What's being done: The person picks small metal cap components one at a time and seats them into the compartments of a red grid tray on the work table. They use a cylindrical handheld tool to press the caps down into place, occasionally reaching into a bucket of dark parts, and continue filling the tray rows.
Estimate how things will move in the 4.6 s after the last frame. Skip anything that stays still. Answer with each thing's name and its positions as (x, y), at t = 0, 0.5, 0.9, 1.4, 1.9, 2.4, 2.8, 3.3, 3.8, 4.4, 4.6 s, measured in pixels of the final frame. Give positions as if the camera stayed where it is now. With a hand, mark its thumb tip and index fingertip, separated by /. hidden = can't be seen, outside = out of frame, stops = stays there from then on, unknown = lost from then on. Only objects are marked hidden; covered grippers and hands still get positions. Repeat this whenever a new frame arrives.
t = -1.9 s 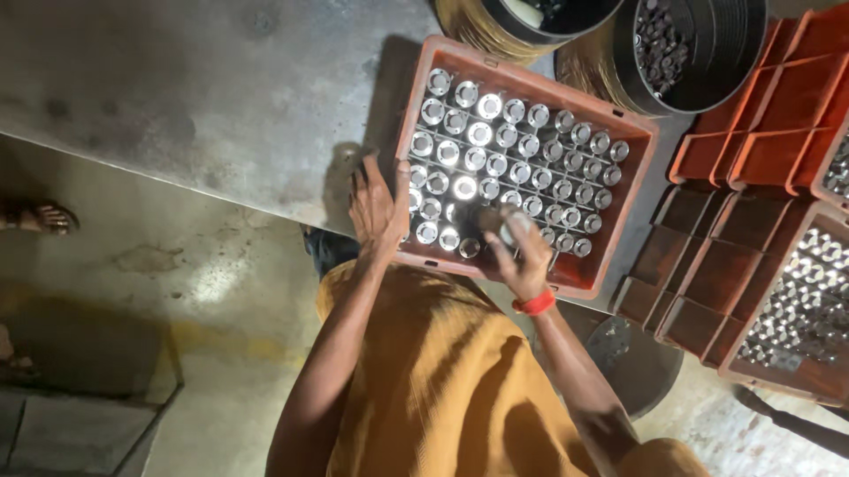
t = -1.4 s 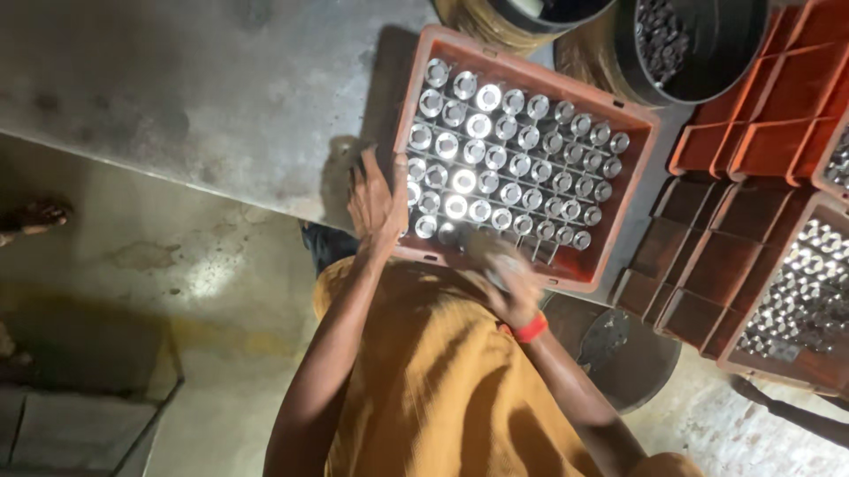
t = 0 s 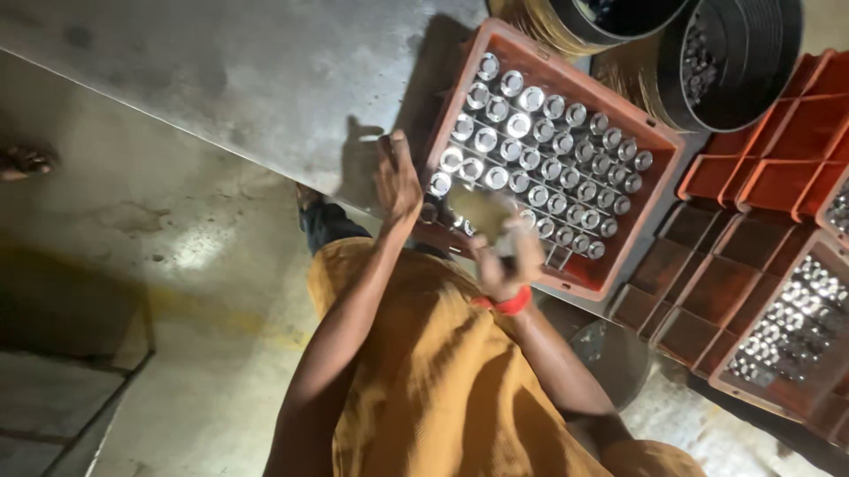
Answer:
pale cylindrical pressing tool: (486, 213) (499, 160) (514, 175) (531, 128) (522, 124) (516, 115) (547, 55) (536, 80) (510, 113) (459, 242) (514, 251)
left hand: (400, 140)/(389, 134) (401, 134)/(388, 132) (421, 145)/(393, 127) (417, 139)/(392, 137) (413, 136)/(394, 135) (417, 139)/(393, 133) (416, 140)/(393, 137) (416, 144)/(393, 138) (413, 139)/(393, 136) (401, 133)/(379, 125) (507, 151)/(486, 134)
right hand: (471, 230)/(483, 218) (485, 177)/(506, 153) (503, 185)/(524, 168) (507, 146)/(528, 132) (514, 144)/(539, 123) (520, 121)/(547, 88) (536, 74)/(571, 39) (532, 91)/(558, 57) (518, 114)/(543, 84) (452, 256)/(466, 230) (499, 252)/(525, 233)

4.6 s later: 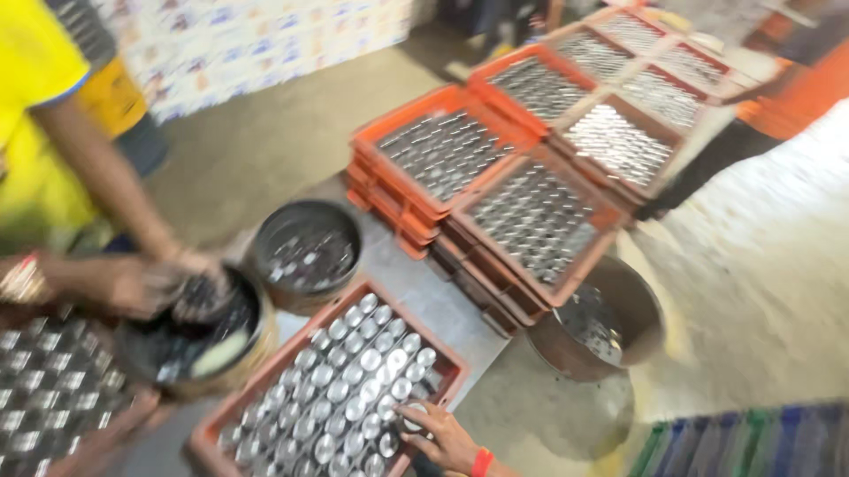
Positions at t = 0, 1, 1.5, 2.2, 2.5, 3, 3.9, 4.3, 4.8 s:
pale cylindrical pressing tool: (411, 424) (442, 381) (422, 353) (467, 344) (450, 356) (418, 388) (411, 376) (358, 356) (334, 361)
left hand: (318, 411)/(307, 412) (510, 384)/(493, 380) (532, 371)/(512, 368) (575, 385)/(553, 378) (482, 345)/(458, 343) unknown
right hand: (408, 439)/(398, 409) (432, 389)/(437, 363) (418, 367)/(415, 338) (468, 358)/(456, 338) (450, 367)/(439, 342) (423, 386)/(424, 374) (408, 384)/(403, 361) (359, 370)/(350, 346) (340, 361)/(330, 337)

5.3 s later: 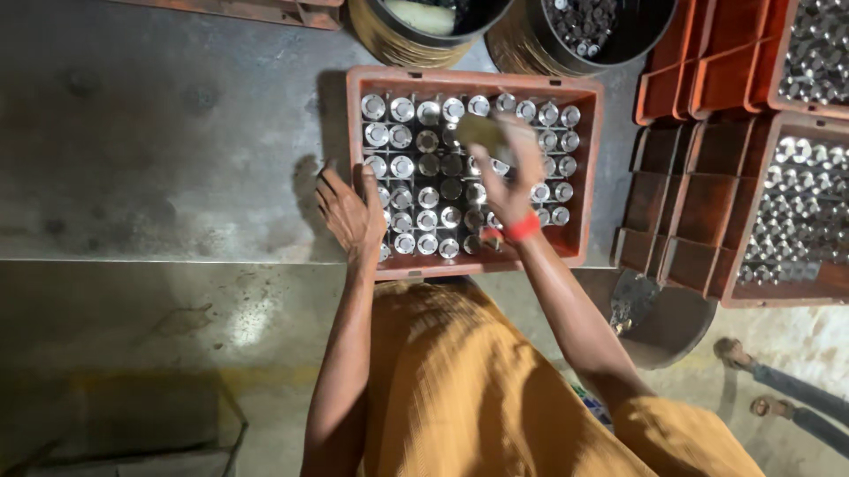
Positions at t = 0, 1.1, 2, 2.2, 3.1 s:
pale cylindrical pressing tool: (486, 134) (509, 244) (467, 249) (494, 249) (557, 218)
left hand: (368, 168)/(334, 164) (355, 173)/(333, 164) (484, 261)/(465, 235) (465, 270)/(445, 238) (357, 144)/(329, 153)
right hand: (467, 152)/(484, 125) (492, 252)/(511, 227) (544, 232)/(556, 197) (481, 249)/(491, 211) (577, 211)/(585, 192)

